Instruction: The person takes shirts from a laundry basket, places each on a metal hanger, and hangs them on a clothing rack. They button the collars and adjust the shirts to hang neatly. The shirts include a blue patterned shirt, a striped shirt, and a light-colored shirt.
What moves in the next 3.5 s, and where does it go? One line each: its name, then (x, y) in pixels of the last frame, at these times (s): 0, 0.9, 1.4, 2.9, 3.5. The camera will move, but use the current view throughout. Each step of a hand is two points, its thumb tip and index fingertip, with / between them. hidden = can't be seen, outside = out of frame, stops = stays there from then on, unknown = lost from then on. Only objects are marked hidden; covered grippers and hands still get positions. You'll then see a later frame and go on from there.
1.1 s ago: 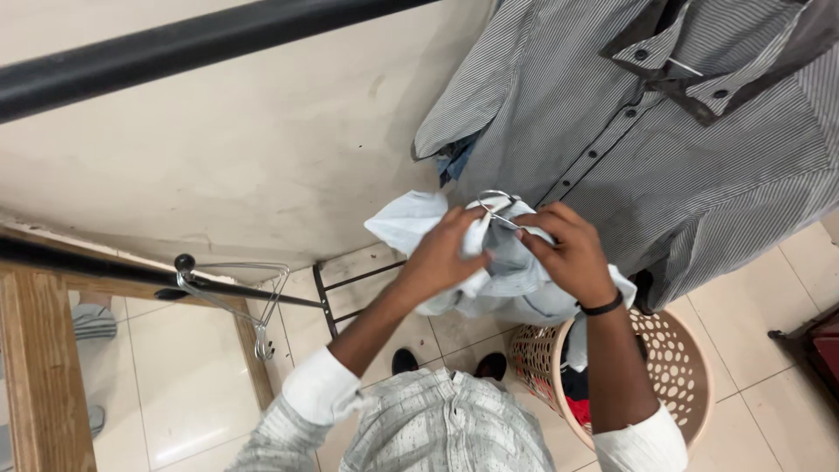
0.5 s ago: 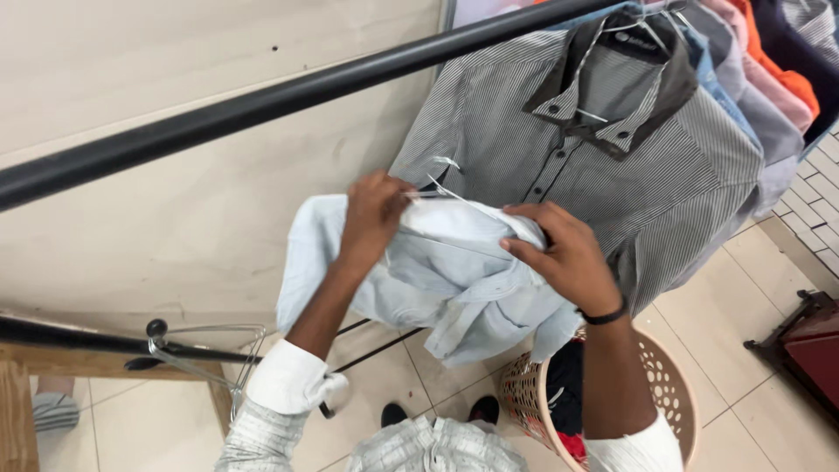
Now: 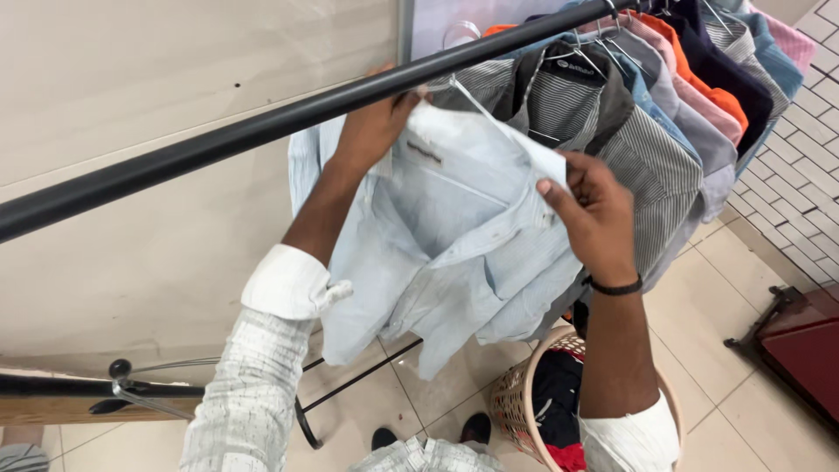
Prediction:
light blue shirt: (439, 236) (520, 207) (496, 181) (495, 194) (498, 194)
metal wire hanger: (480, 115) (565, 97) (557, 100) stops
left hand: (425, 87)/(424, 84) (476, 95)/(470, 73) (427, 208)/(424, 194) (493, 226)/(491, 223) (489, 226)/(486, 224)
right hand: (546, 185)/(559, 161) (638, 156)/(651, 164) (555, 261)/(569, 250) (510, 230)/(512, 227) (500, 233)/(504, 232)

